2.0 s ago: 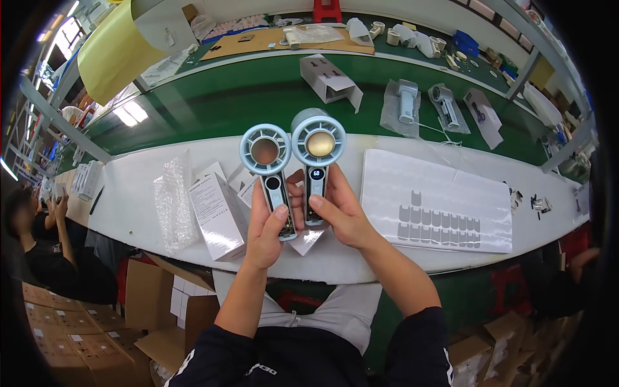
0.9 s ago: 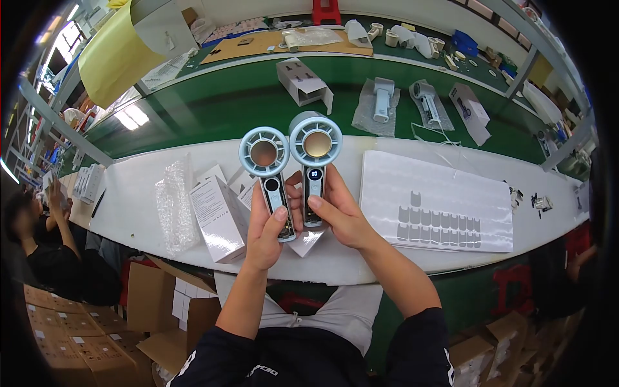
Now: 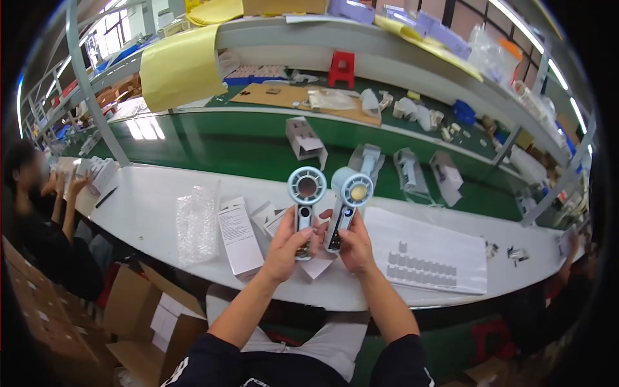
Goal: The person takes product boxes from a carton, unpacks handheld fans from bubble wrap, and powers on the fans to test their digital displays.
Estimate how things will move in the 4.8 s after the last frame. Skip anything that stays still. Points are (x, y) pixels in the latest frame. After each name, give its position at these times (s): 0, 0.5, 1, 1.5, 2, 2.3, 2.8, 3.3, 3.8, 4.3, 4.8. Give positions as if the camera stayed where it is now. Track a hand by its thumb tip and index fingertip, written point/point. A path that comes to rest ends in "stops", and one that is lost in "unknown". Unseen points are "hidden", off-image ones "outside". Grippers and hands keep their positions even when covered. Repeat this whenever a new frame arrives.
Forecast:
light blue handheld fan: (305, 207) (126, 198) (138, 203) (148, 206) (153, 205) (155, 206) stops
light blue handheld fan: (348, 207) (347, 228) (344, 264) (335, 334) (201, 203) (182, 209) (181, 169) (346, 190) (340, 195) (331, 208) (329, 204)
clear bubble wrap bag: (202, 222) (202, 222) (202, 222) (202, 222) (202, 222) (196, 231) (179, 195) (338, 211) (333, 221) (324, 215) (323, 210)
left hand: (307, 230)/(308, 209) (145, 204)/(137, 201) unknown
right hand: (341, 231)/(339, 203) (482, 358)/(484, 322) unknown

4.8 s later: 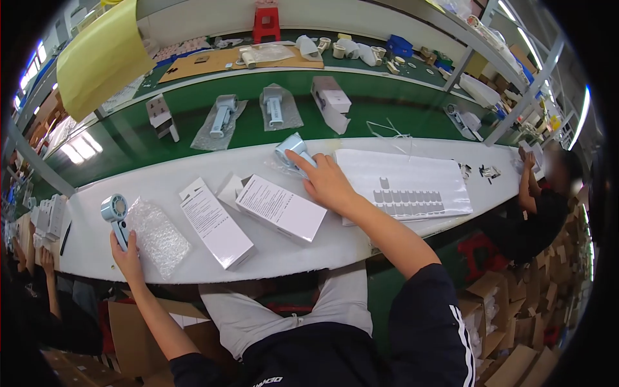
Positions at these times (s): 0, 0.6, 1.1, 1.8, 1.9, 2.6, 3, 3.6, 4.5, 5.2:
light blue handheld fan: (301, 157) (379, 90) (371, 91) (364, 95) (361, 94) (354, 70) (345, 66) (323, 94) (296, 98) (247, 103)
clear bubble wrap bag: (290, 164) (379, 94) (364, 95) (361, 96) (355, 95) (240, 110) stops
white product box: (280, 208) (280, 208) (280, 208) (280, 208) (280, 208) (280, 208) (280, 208) (280, 208) (280, 208) (309, 143)
right hand: (309, 180)/(293, 151) (374, 100)/(380, 81) (361, 108)/(367, 89) (359, 107)/(372, 102) (354, 105)/(368, 103) (357, 86)/(358, 79) (346, 82)/(347, 79) (314, 102)/(341, 90) (298, 118)/(308, 95) (333, 170)/(333, 138)

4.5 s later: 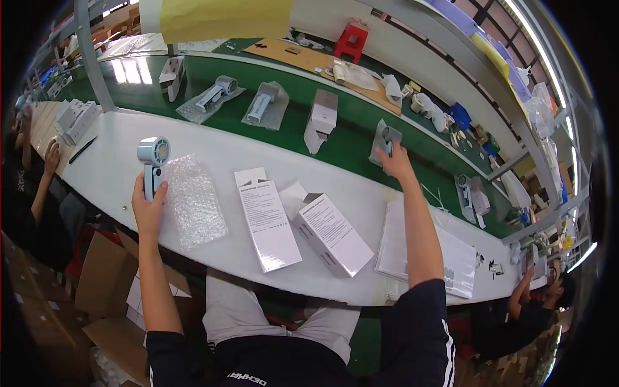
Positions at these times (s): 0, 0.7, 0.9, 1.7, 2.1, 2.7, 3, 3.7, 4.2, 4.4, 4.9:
light blue handheld fan: (152, 166) (154, 167) (150, 166) (147, 165) (154, 168) (153, 169) (155, 169) (153, 169) (144, 172) (134, 174) (124, 182)
light blue handheld fan: (390, 143) (315, 120) stops
white product box: (333, 234) (394, 194) (424, 159) (368, 147) stops
white product box: (269, 224) (269, 224) (269, 224) (269, 224) (275, 228) (264, 209) (269, 206) (326, 238) (293, 186) (276, 195) (274, 206)
left hand: (164, 183)/(154, 173) (165, 183)/(158, 177) (161, 179)/(156, 177) (160, 178)/(154, 175) (165, 181)/(160, 178) (165, 182)/(158, 178) (168, 182)/(162, 182) (165, 182)/(159, 179) (155, 184)/(146, 173) (144, 187)/(140, 177) (134, 195)/(134, 185)
right hand: (376, 158)/(392, 141) (406, 227)/(419, 200) (423, 182)/(438, 168) (332, 221)/(342, 185) (277, 279)/(278, 228) (269, 256)/(278, 215) (280, 253)/(290, 210) (311, 223)/(345, 194) (300, 227)/(329, 181) (296, 228)/(314, 185) (298, 231)/(314, 193)

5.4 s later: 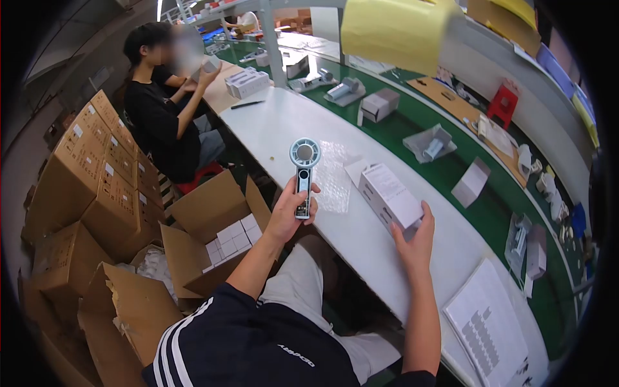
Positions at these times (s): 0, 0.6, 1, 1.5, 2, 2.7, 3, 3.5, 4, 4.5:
light blue handheld fan: (304, 170) (366, 253) (386, 255) (327, 189) (307, 167) (300, 168) (301, 173) (369, 199) (368, 195) (379, 206)
white product box: (391, 198) (408, 209) (405, 211) (387, 196) stops
left hand: (303, 192)/(309, 177) (361, 269)/(374, 233) (377, 270)/(390, 245) (317, 208)/(333, 194) (298, 185)/(313, 173) (291, 185)/(305, 178) (291, 188)/(313, 189) (356, 215)/(368, 198) (358, 209)/(376, 215) (371, 237)/(373, 208)
right hand: (396, 226)/(425, 203) (399, 228)/(438, 204) (422, 221)/(439, 214) (405, 220)/(423, 205) (399, 219)/(416, 201) (390, 228)/(423, 201) (390, 228)/(423, 201) (389, 272)/(423, 250) (387, 301)/(404, 292) (387, 302)/(404, 296)

